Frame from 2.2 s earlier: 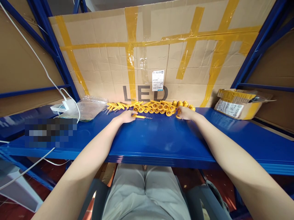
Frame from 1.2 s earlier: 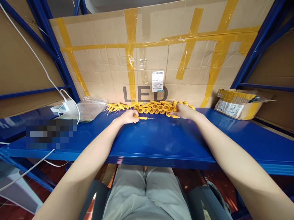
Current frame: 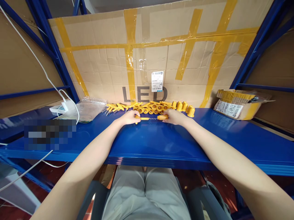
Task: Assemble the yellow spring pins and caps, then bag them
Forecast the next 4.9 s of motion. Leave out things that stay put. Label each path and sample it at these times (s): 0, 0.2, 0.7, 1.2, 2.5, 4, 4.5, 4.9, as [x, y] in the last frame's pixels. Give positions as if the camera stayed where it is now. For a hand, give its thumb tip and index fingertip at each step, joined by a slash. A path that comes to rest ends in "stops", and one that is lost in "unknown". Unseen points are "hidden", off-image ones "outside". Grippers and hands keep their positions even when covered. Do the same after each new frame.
yellow plastic cap: [162, 117] [161, 118] [155, 117] stops
left hand: [140, 121]/[140, 119] [140, 121]/[140, 119] [141, 120]/[141, 119] [140, 121]/[141, 119] [142, 120]/[142, 118] [146, 120]/[141, 116] stops
right hand: [163, 121]/[163, 118] [162, 121]/[161, 118] [155, 119]/[158, 117] [155, 121]/[157, 116] [157, 111]/[160, 123] [157, 114]/[160, 121] [157, 120]/[156, 116] [157, 120]/[155, 117]

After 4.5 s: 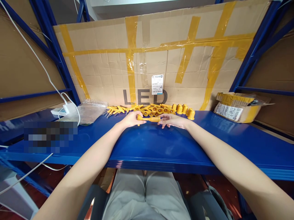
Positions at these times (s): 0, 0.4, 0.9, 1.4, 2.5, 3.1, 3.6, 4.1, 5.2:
yellow spring pin: [144, 119] [144, 119] [144, 119] [144, 119] [164, 102] [165, 105] [164, 104] [164, 104] hidden
yellow plastic cap: [154, 120] [154, 120] [155, 120] [154, 119] [171, 106] [171, 108] [170, 108] [170, 108] hidden
right hand: [157, 123]/[157, 119] [158, 123]/[155, 120] [158, 124]/[155, 117] [158, 122]/[156, 122] [171, 111]/[167, 102] [170, 109]/[165, 105] [171, 108]/[166, 103] [188, 106]/[186, 101] [178, 112]/[175, 113]

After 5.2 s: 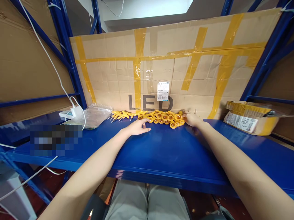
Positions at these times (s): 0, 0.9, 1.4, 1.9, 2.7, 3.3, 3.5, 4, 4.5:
yellow spring pin: hidden hidden hidden hidden hidden hidden hidden [119, 114] [129, 116]
left hand: [151, 129]/[151, 122] [151, 130]/[151, 122] [151, 130]/[151, 122] [151, 130]/[150, 123] [121, 123]/[118, 117] [121, 122]/[120, 119] [123, 120]/[120, 118] [120, 117]/[119, 115] [130, 118]/[130, 116]
right hand: [184, 119]/[181, 121] [173, 110]/[168, 108] [181, 116]/[177, 115] [188, 111]/[185, 111] [190, 118]/[189, 118] [188, 119]/[187, 122] stops

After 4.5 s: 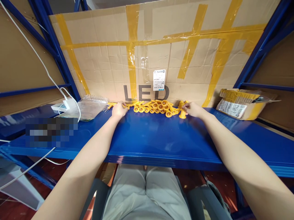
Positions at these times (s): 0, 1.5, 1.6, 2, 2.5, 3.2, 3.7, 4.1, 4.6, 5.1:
yellow spring pin: [125, 107] [139, 115] [139, 115] [138, 115] [138, 115] [143, 114] stops
yellow plastic cap: [183, 114] hidden [182, 113] [169, 114] [161, 115] [156, 113] [160, 114] [157, 116] [154, 117] [154, 116]
left hand: [126, 109]/[126, 106] [132, 119]/[136, 114] [133, 119]/[136, 115] [132, 119]/[134, 117] [133, 119]/[135, 115] [138, 117]/[139, 114] [138, 117]/[138, 113] [141, 119]/[142, 116] stops

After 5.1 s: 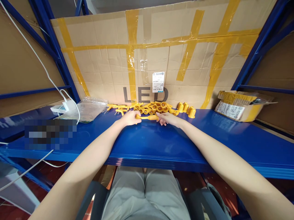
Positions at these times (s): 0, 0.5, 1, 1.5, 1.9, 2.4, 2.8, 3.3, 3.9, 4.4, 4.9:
yellow spring pin: [143, 118] [143, 118] [143, 117] [143, 117] [144, 117] [143, 117] [143, 117] [143, 117] [143, 116] [147, 111] [166, 95]
yellow plastic cap: [153, 118] [154, 119] [153, 118] [153, 118] [153, 117] [153, 118] [154, 117] [154, 117] [153, 116] [157, 109] [175, 100]
left hand: [140, 120]/[140, 119] [140, 121]/[140, 119] [140, 120]/[140, 119] [140, 120]/[140, 119] [140, 121]/[141, 119] [141, 120]/[141, 118] [146, 120]/[141, 118] [146, 120]/[141, 117] [145, 119]/[141, 115] [148, 119]/[147, 108] [145, 117]/[145, 109]
right hand: [154, 112]/[158, 122] [155, 124]/[156, 118] [155, 112]/[158, 122] [155, 122]/[155, 119] [154, 114]/[157, 123] [155, 113]/[159, 124] [154, 112]/[158, 124] [154, 112]/[158, 124] [155, 112]/[158, 122] [161, 105]/[160, 109] [171, 101]/[175, 98]

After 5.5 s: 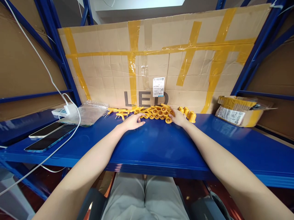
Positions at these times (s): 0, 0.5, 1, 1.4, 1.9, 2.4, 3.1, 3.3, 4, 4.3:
yellow spring pin: [122, 116] [122, 116] [122, 116] [123, 117] [124, 119] [128, 123] [143, 123] [144, 123] stops
yellow plastic cap: [192, 118] [192, 118] [190, 119] [187, 120] [187, 120] [183, 120] [160, 123] [160, 123] [161, 123] [157, 123]
left hand: [145, 122]/[146, 116] [144, 122]/[145, 116] [144, 123]/[144, 122] [125, 118]/[130, 115] [121, 121]/[125, 117] [125, 122]/[127, 121] [138, 126]/[140, 125] [139, 126]/[141, 124] [139, 127]/[141, 126] [141, 126]/[143, 124]
right hand: [169, 114]/[168, 108] [192, 109]/[193, 105] unknown

